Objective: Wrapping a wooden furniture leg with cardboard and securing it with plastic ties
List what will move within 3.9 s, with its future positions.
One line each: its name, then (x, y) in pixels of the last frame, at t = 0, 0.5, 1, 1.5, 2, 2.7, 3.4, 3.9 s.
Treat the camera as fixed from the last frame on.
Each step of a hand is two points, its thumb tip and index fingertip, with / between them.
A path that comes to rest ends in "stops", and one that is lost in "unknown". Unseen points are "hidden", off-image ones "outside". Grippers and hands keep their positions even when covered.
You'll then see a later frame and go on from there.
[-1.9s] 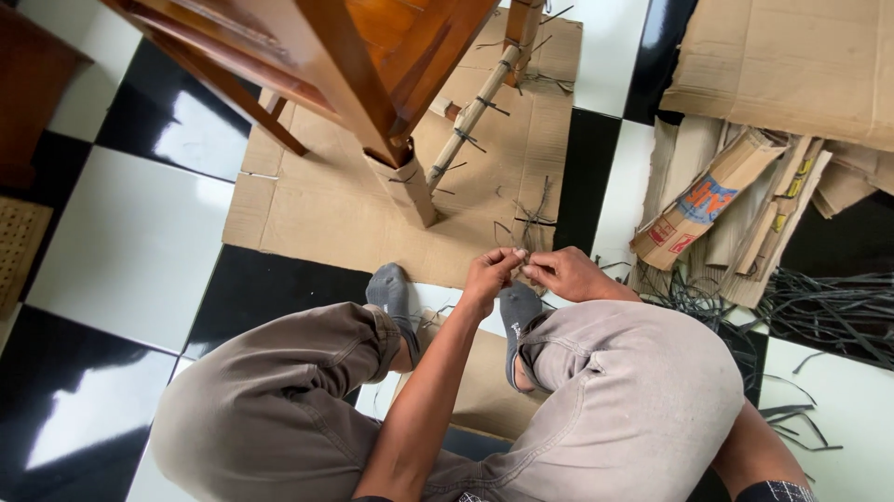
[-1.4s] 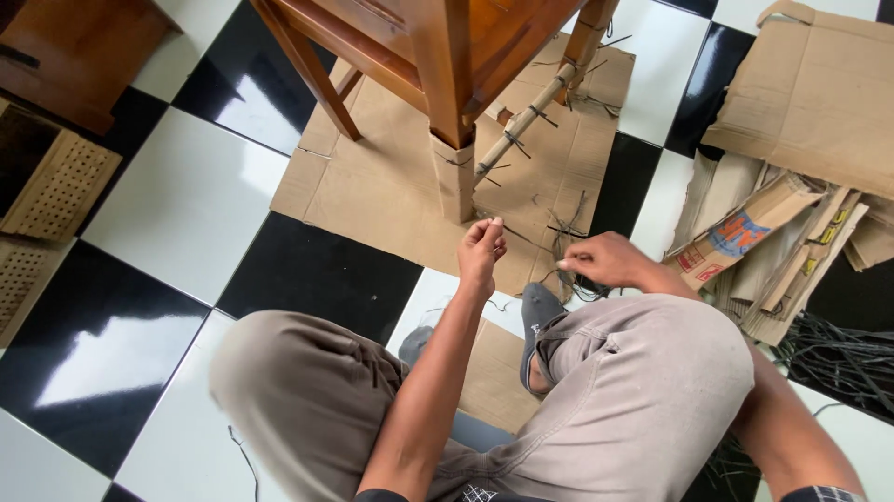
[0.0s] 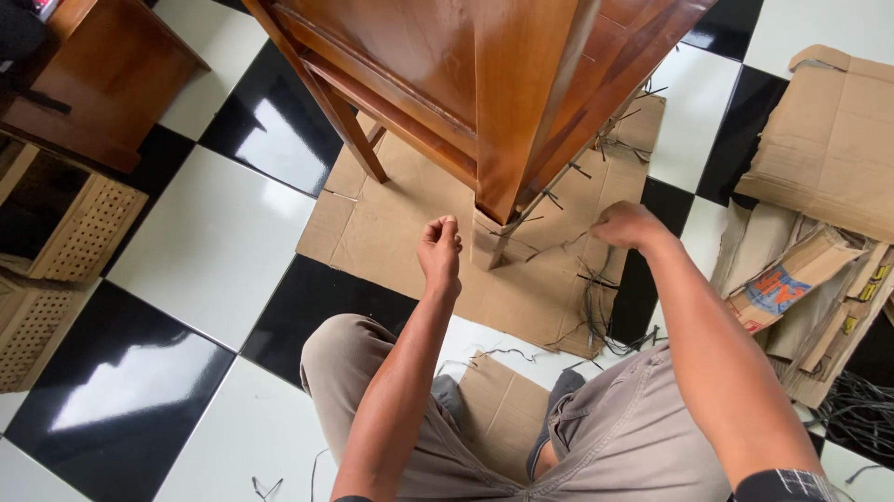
thin black plastic tie: (556, 247) (513, 233) (468, 218) (492, 250) (487, 256) (495, 259) (486, 253) (483, 256)
left hand: (454, 219)/(453, 221) (472, 212)/(474, 194) (463, 224)/(463, 221) (473, 242)/(472, 245) (483, 252)/(483, 252) (497, 261)/(492, 263) (501, 274)/(498, 272) (490, 273)/(494, 269)
right hand: (593, 229)/(600, 228) (519, 212)/(521, 209) (521, 217)/(529, 222) (504, 247)/(503, 248) (498, 269)/(491, 266) (494, 277)/(490, 282) (492, 261)/(486, 252) (489, 258)/(483, 249)

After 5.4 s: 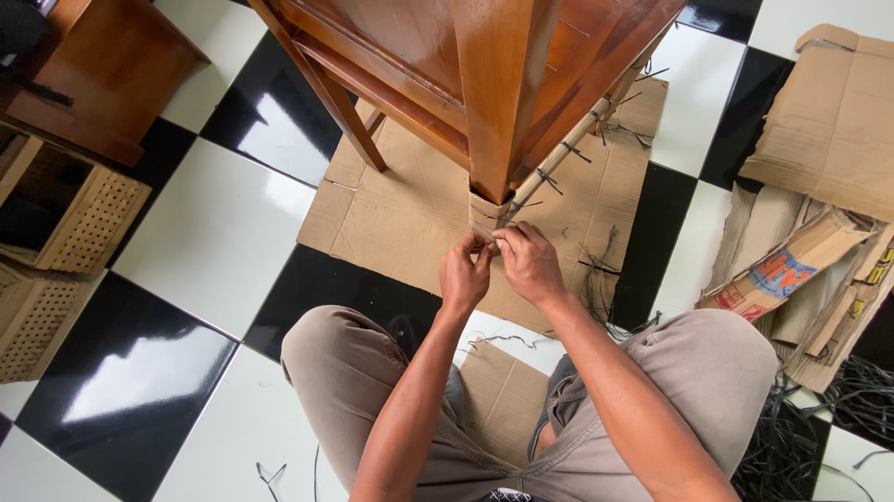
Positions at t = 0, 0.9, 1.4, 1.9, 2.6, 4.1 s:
left hand: (491, 247)/(492, 250) (475, 227)/(489, 232) (491, 246)/(489, 230) (494, 244)/(488, 243) (468, 255)/(466, 255) (497, 258)/(495, 260)

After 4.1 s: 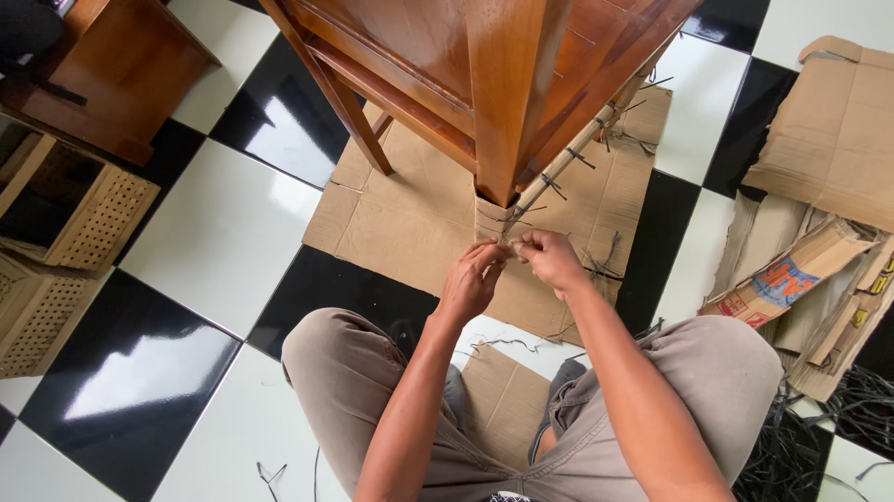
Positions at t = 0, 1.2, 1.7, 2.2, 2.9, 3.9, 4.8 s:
left hand: (503, 265)/(501, 266) (497, 245)/(498, 243) (495, 242)/(498, 245) (496, 242)/(499, 243) (494, 242)/(498, 245) (491, 240)/(497, 237) (494, 242)/(496, 237)

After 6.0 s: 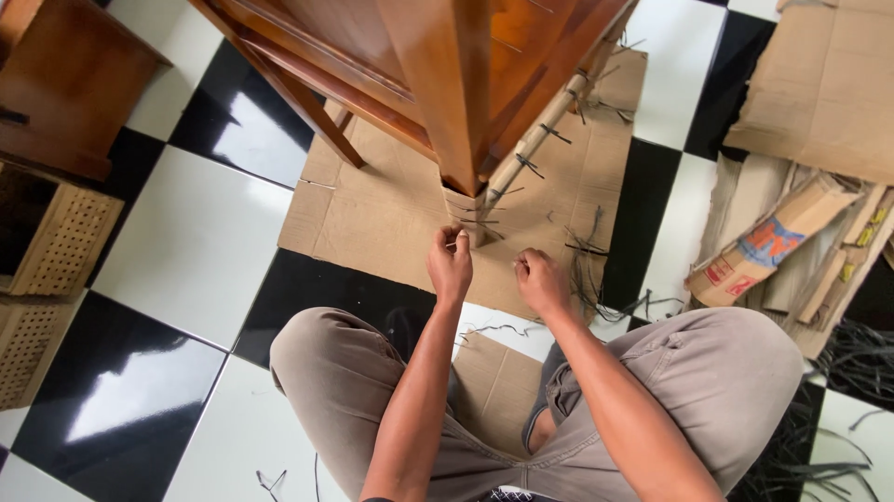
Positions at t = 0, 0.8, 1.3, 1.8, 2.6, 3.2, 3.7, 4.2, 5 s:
thin black plastic tie: hidden (575, 287) (539, 267) (507, 263) (506, 204) (496, 214) (436, 202) (451, 230) (476, 267)
left hand: (462, 234)/(460, 231) (517, 279)/(513, 275) (530, 270)/(532, 267) (501, 272)/(502, 271) (464, 207)/(459, 173) (453, 203)/(455, 185) (445, 197)/(440, 182) (441, 238)/(442, 240) (475, 260)/(475, 260)
right hand: (515, 264)/(518, 263) (585, 283)/(582, 283) (543, 264)/(541, 258) (515, 271)/(509, 261) (509, 199)/(512, 205) (504, 212)/(504, 215) (504, 209)/(506, 216) (501, 213)/(499, 223) (489, 272)/(488, 279)

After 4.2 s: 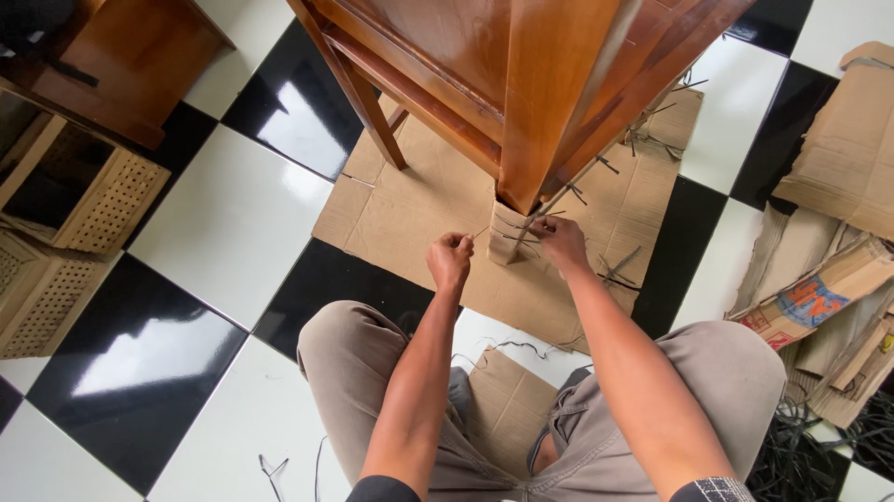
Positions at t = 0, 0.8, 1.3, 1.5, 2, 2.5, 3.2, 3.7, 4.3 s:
thin black plastic tie: (482, 233) (502, 272) (505, 274) (512, 271) (508, 267) stops
left hand: (471, 240)/(472, 242) (503, 265)/(502, 265) (510, 269)/(509, 267) (508, 272)/(506, 270) (517, 280)/(515, 276) (503, 265)/(499, 268) (497, 264)/(502, 259) (503, 278)/(505, 256) (501, 267)/(498, 264)
right hand: (533, 223)/(530, 231) (515, 279)/(514, 286) (508, 289)/(508, 294) (526, 271)/(526, 265) (509, 264)/(506, 255) (511, 269)/(505, 264) (511, 265)/(516, 263) (517, 270)/(509, 264) (523, 264)/(522, 259)

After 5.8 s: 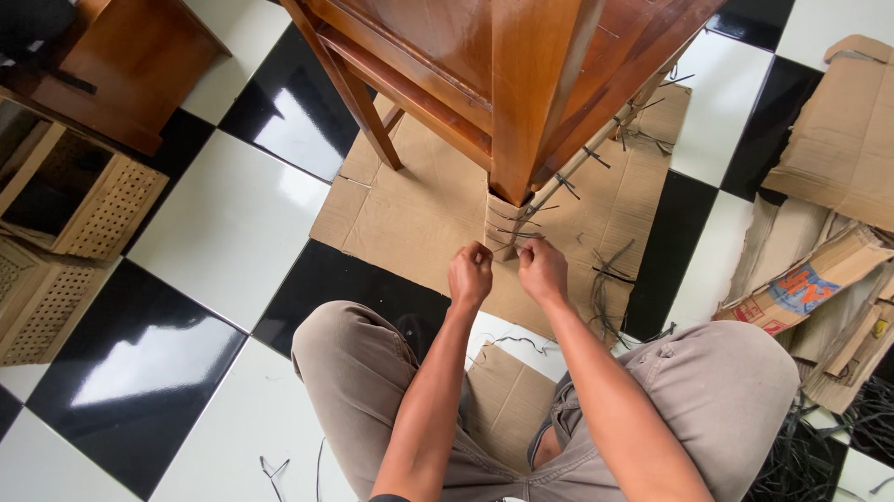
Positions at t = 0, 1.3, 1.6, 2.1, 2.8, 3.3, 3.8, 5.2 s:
left hand: (488, 259)/(488, 258) (500, 261)/(507, 258) (498, 254)/(500, 251) (501, 252)/(502, 251) (500, 252)/(501, 250) (501, 252)/(502, 252) (502, 254)/(501, 249) (492, 247)/(492, 246)
right hand: (521, 251)/(523, 253) (510, 249)/(509, 243) (508, 250)/(505, 246) (508, 255)/(506, 251) (507, 252)/(514, 249) (511, 255)/(506, 251) (509, 255)/(507, 250) (519, 253)/(527, 254)

